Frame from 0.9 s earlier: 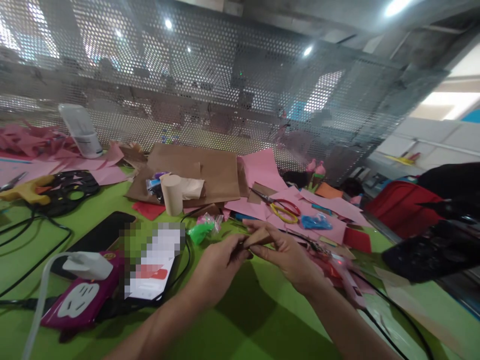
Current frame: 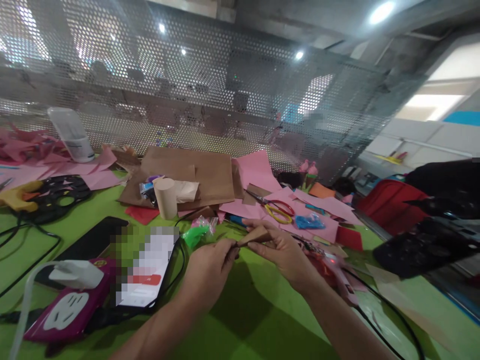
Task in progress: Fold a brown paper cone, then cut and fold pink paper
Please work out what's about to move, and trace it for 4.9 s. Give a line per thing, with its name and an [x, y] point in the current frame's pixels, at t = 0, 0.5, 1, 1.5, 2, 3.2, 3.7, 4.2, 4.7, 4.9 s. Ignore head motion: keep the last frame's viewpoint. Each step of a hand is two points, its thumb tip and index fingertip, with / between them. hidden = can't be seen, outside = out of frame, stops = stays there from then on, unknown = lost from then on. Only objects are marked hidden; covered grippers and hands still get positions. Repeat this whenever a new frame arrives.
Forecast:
left hand: [235, 248]/[239, 255] [233, 250]/[238, 243] [233, 251]/[239, 256] [232, 253]/[238, 250] [234, 252]/[236, 262] [227, 247]/[232, 249] [227, 246]/[233, 250] stops
right hand: [249, 244]/[243, 243] [245, 244]/[242, 244] [245, 249]/[243, 247] [243, 248]/[240, 246] [242, 251]/[239, 251] [248, 242]/[245, 240] stops

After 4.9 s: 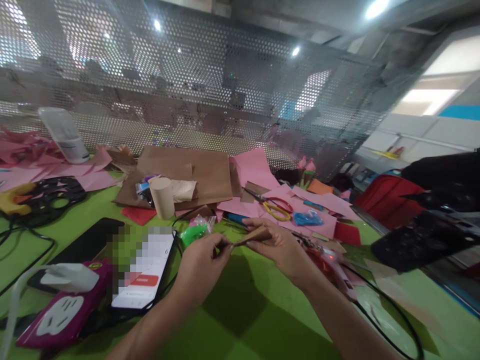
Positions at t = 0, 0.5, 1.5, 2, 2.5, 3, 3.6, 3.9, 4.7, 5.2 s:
brown paper cone: [254, 235] [255, 235] [248, 237] [243, 240] [240, 243] stops
left hand: [227, 247]/[231, 251] [228, 246]/[233, 249] [241, 248]/[242, 261] [240, 258]/[244, 259] [232, 238]/[244, 253] [232, 238]/[240, 253] [234, 239]/[244, 244] [236, 239]/[245, 240] [233, 236]/[235, 235] [237, 237]/[241, 238]
right hand: [246, 241]/[244, 240] [247, 241]/[244, 241] [243, 245]/[244, 249] [247, 244]/[248, 248] [244, 251]/[246, 253] [245, 252]/[244, 256] [240, 255]/[243, 257] [240, 255]/[242, 258] [254, 240]/[251, 237] [249, 239]/[245, 229]

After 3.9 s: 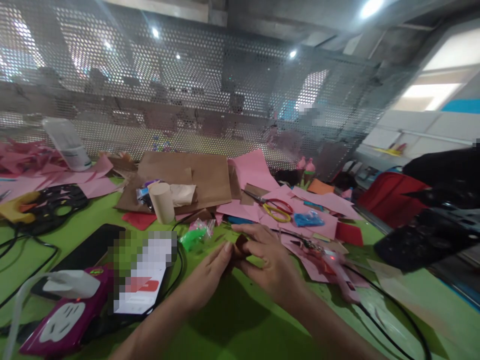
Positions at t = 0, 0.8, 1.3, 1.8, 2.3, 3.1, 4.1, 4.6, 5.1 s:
brown paper cone: [240, 246] [239, 245] [239, 248] [245, 257] [234, 243] [235, 242] [238, 242] [238, 239] [243, 240]
left hand: [234, 243]/[244, 243] [231, 239]/[234, 238] [235, 240]/[239, 241] [241, 247]/[251, 255] [227, 231]/[235, 250] [227, 231]/[238, 248] [229, 234]/[234, 256] [228, 235]/[237, 257] [232, 240]/[237, 259]
right hand: [238, 258]/[240, 261] [251, 242]/[248, 239] [247, 242]/[242, 232] [244, 245]/[242, 242] [242, 249]/[242, 245] [242, 248]/[243, 246] [240, 251]/[239, 246] [239, 248]/[239, 245] [240, 249]/[241, 250]

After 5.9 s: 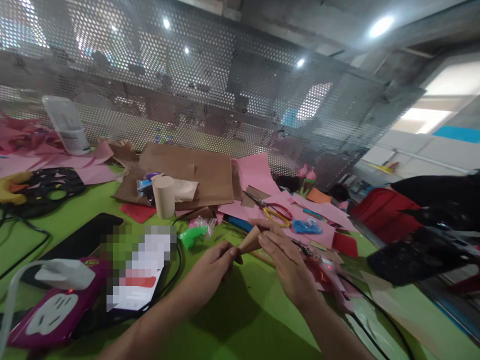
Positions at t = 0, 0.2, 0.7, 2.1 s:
left hand: [240, 247]/[239, 263] [239, 249]/[236, 263] [238, 246]/[234, 259] [236, 257]/[238, 263]
right hand: [260, 235]/[245, 247] [260, 233]/[250, 244] [268, 227]/[260, 232] [245, 250]/[240, 250]

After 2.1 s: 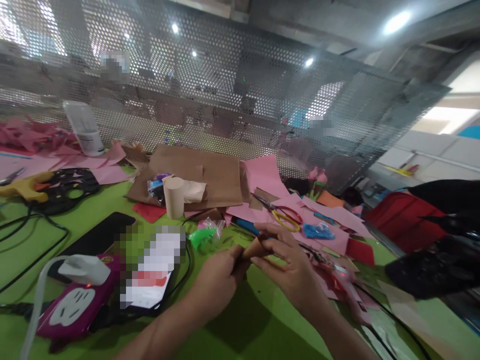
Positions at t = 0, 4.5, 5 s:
brown paper cone: [253, 250] [222, 233] [222, 233]
large pink paper sheet: hidden [333, 312] outside
left hand: [246, 261]/[248, 267] [225, 336]/[254, 286] outside
right hand: [256, 255]/[251, 254] outside/[382, 323] unknown

